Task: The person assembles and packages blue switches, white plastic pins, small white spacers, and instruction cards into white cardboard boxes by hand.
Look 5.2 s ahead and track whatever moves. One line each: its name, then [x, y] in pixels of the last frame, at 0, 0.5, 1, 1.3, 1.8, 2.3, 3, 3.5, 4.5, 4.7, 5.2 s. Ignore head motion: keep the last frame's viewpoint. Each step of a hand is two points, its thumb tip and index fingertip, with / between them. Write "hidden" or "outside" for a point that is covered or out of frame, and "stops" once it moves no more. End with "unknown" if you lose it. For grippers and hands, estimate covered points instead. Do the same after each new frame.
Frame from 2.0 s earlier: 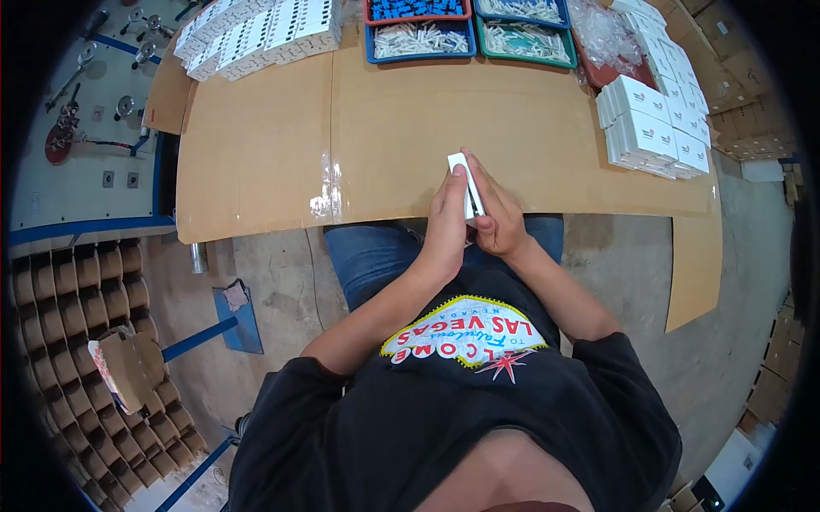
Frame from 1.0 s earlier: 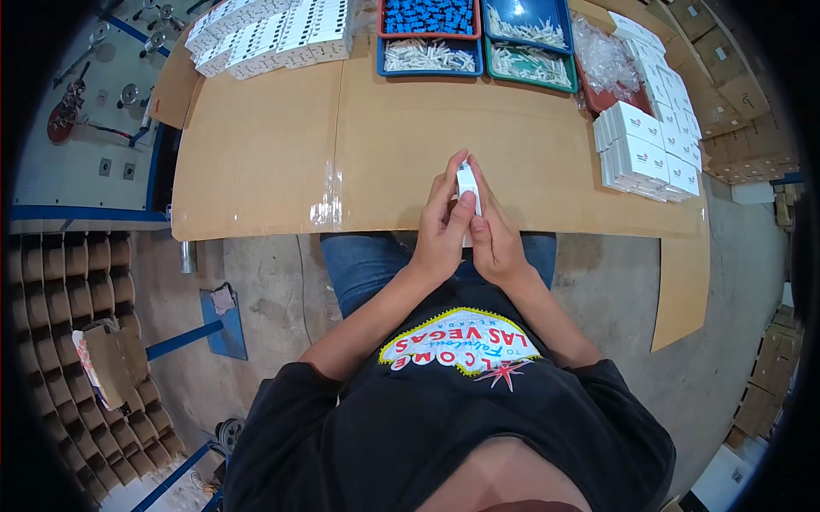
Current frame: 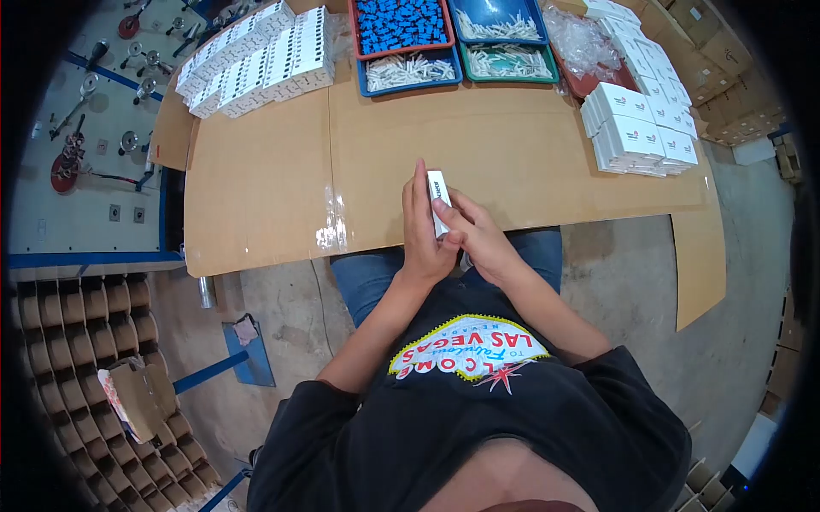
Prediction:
white square plastic housing: [436, 200] [434, 204] [419, 194] [420, 171] [438, 160] stops
white square cover plate: [443, 196] [442, 199] [467, 187] [490, 165] [497, 159] [506, 155] stops
small clear plastic bag: hidden hidden hidden hidden hidden hidden [596, 22] [602, 20] [458, 173] [474, 178] [455, 173]
left hand: [458, 230]/[421, 165] [449, 228]/[428, 173] [382, 184]/[403, 168] [410, 179]/[393, 165] [453, 182]/[413, 146] [457, 185]/[414, 144] [455, 180]/[414, 137] [456, 180]/[414, 138] [444, 160]/[451, 174] [461, 160]/[465, 171] [435, 151]/[449, 161]
right hand: [439, 198]/[428, 193] [442, 199]/[423, 202] [476, 177]/[474, 175] [496, 163]/[508, 150] [495, 178]/[503, 157] [541, 122]/[544, 108] [596, 22]/[599, 23] [602, 12]/[606, 15] [504, 164]/[500, 160] [483, 168]/[478, 167] [464, 195]/[462, 190]

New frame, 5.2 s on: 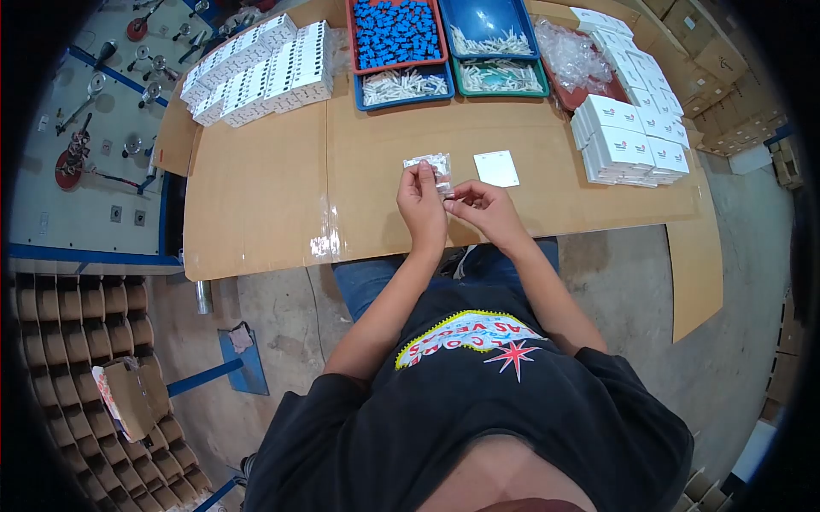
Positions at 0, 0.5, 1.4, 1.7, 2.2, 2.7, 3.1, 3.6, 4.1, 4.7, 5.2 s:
small clear plastic bag: [442, 184] [446, 180] [452, 191] [447, 198] [454, 196] [448, 185] [450, 191] [442, 194] [448, 195] [443, 198] [461, 217]
left hand: [422, 162]/[437, 172] [422, 168]/[418, 170] [449, 192]/[448, 189] [440, 189]/[446, 190] [446, 192]/[447, 194] [436, 183]/[448, 185] [437, 186]/[444, 183] [422, 181]/[437, 179] [425, 182]/[447, 182] [420, 199]/[408, 175] [460, 229]/[460, 208]
right hand: [450, 205]/[449, 201] [462, 191]/[460, 192] [456, 200]/[453, 190] [452, 207]/[451, 193] [458, 196]/[455, 190] [465, 190]/[462, 180] [453, 192]/[457, 179] [451, 195]/[446, 189] [454, 194]/[449, 195] [454, 201]/[448, 200] [462, 219]/[460, 212]

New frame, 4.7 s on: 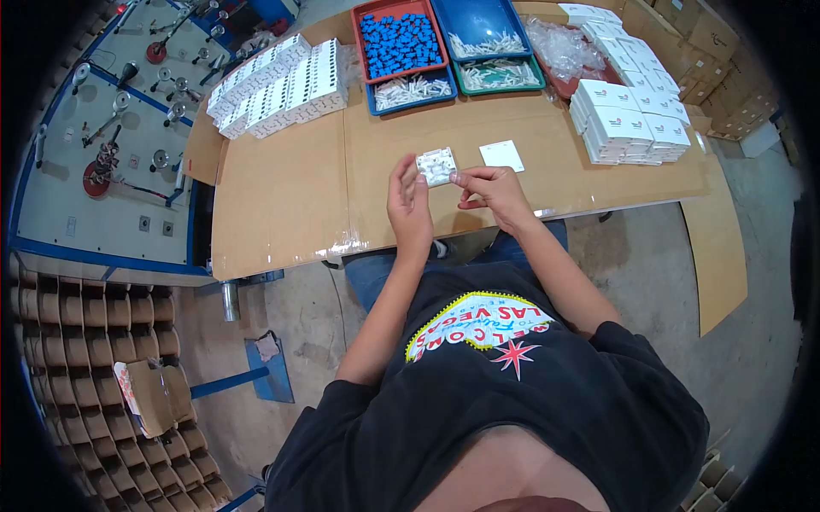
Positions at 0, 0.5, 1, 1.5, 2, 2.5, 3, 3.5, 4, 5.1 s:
small clear plastic bag: [447, 177] [465, 193] [465, 191] [455, 187] [427, 179] stops
left hand: [424, 175]/[413, 157] [465, 203]/[462, 183] [465, 200]/[462, 183] [468, 199]/[458, 181] [435, 178]/[429, 169] [429, 183]/[422, 177] [434, 183]/[425, 177] stops
right hand: [456, 178]/[452, 179] [466, 194]/[465, 190] [469, 189]/[465, 188] [479, 164]/[465, 188] [496, 139]/[492, 141] [504, 45]/[502, 44] [496, 44]/[496, 44] [484, 51]/[488, 47] [486, 48]/[487, 48] [492, 49]/[493, 46]

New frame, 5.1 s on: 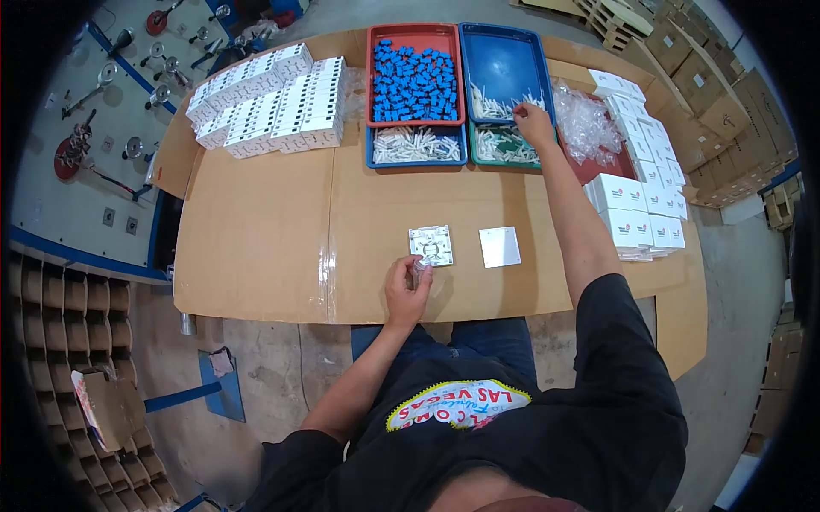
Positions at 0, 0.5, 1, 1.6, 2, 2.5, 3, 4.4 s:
small clear plastic bag: [419, 271] [422, 269] [421, 269] [429, 274] [429, 272] [426, 276] [417, 269] [434, 281]
left hand: [429, 269]/[420, 260] [427, 268]/[418, 258] [430, 269]/[418, 256] [436, 279]/[430, 263] [437, 279]/[430, 264] [436, 280]/[431, 263] [429, 270]/[423, 257] [420, 268]/[444, 265]
right hand: [515, 115]/[516, 111] [504, 106]/[506, 106] [495, 158]/[493, 146] [439, 271]/[442, 265] [435, 268]/[432, 268] [431, 271]/[428, 266] [481, 216]/[477, 214] [445, 253]/[443, 246]

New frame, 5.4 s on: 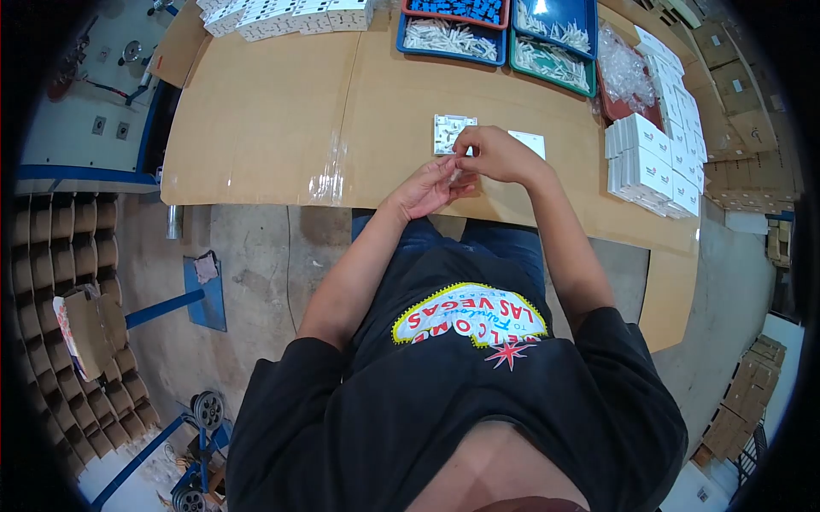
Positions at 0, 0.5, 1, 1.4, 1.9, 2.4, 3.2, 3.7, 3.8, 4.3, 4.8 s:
right hand: [462, 164]/[461, 158] [450, 157]/[457, 160] [455, 165]/[453, 168] [465, 156]/[463, 153] [483, 51]/[481, 49] [477, 49]/[476, 47] [478, 145]/[475, 140] [467, 160]/[464, 153] [466, 158]/[463, 153] [454, 147]/[454, 155] [447, 150]/[448, 159]

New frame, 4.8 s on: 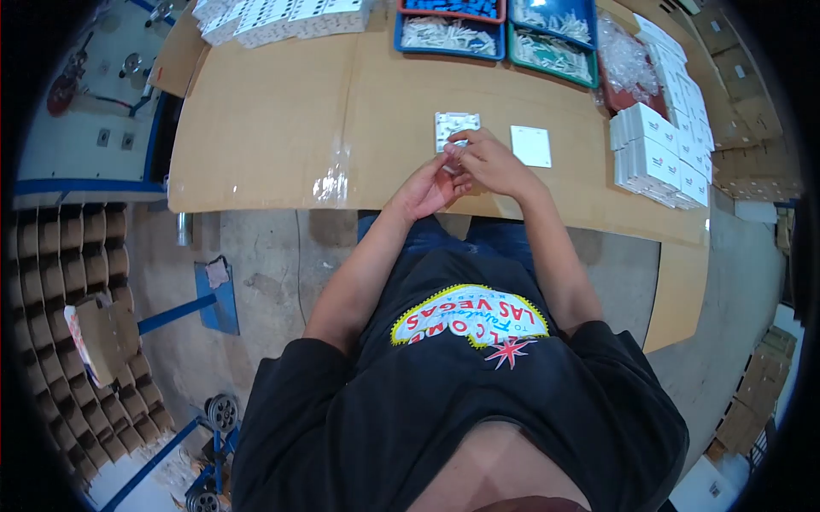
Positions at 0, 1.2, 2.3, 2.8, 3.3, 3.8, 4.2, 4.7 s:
left hand: [441, 151]/[461, 155] [443, 144]/[474, 141] [446, 151]/[465, 151] [445, 149]/[466, 149] [453, 154]/[472, 157] [449, 146]/[476, 151] stops
right hand: [448, 149]/[450, 157] [577, 54]/[578, 50] [463, 155]/[463, 149] [470, 159]/[464, 150] [464, 168]/[461, 167] [484, 41]/[483, 37] [485, 35]/[483, 34] [491, 126]/[490, 120]

